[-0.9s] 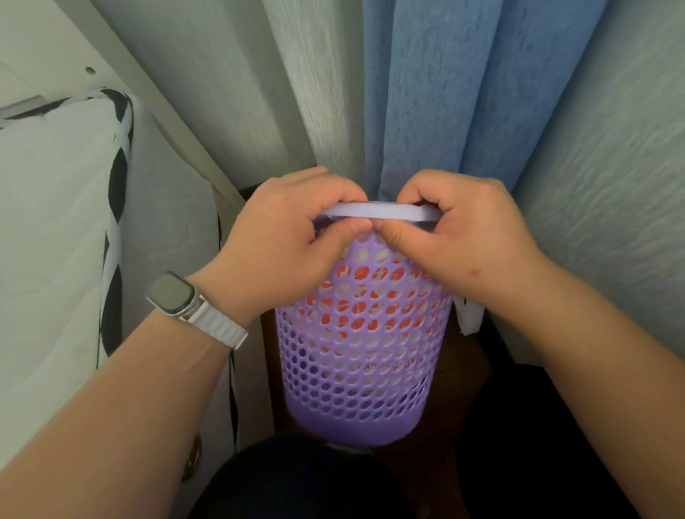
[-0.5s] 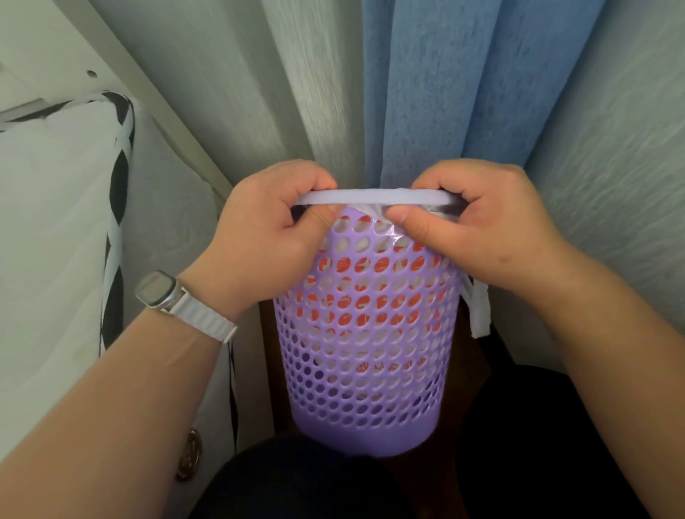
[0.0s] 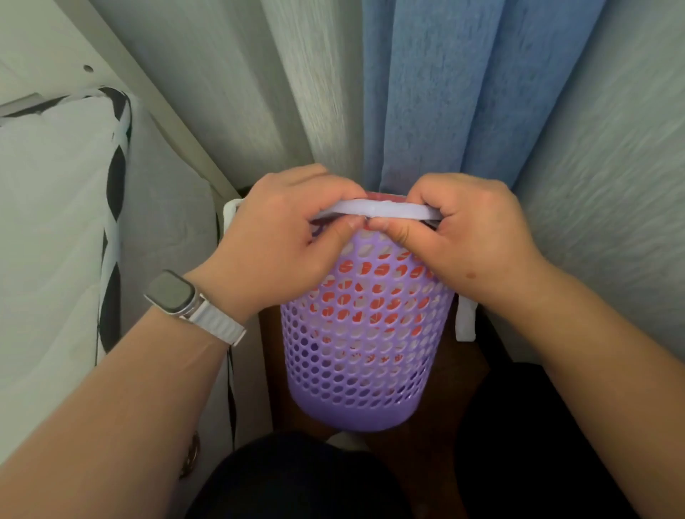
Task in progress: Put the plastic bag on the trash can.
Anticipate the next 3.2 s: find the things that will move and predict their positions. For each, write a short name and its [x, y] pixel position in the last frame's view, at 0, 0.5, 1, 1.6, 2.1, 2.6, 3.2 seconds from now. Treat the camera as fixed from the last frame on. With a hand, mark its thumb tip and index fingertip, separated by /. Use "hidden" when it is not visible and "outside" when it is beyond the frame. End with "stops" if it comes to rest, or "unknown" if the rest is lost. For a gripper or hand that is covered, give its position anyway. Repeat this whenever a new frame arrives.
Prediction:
purple perforated trash can: [361, 325] [367, 321] [372, 320] [375, 324] [377, 324] [357, 295] [353, 298]
red and white plastic bag: [370, 290] [371, 279] [377, 278] [382, 269] [383, 271] [358, 211] [338, 248]
left hand: [361, 205]/[367, 197] [322, 193]/[330, 200] [369, 212]/[372, 187] [330, 188]/[332, 203] [363, 213]/[354, 210] [344, 247]/[344, 251] [339, 311]/[337, 311]
right hand: [374, 212]/[414, 221] [395, 198]/[414, 197] [391, 203]/[425, 215] [399, 191]/[418, 192] [387, 208]/[421, 214] [380, 262]/[405, 253] [380, 298]/[385, 292]

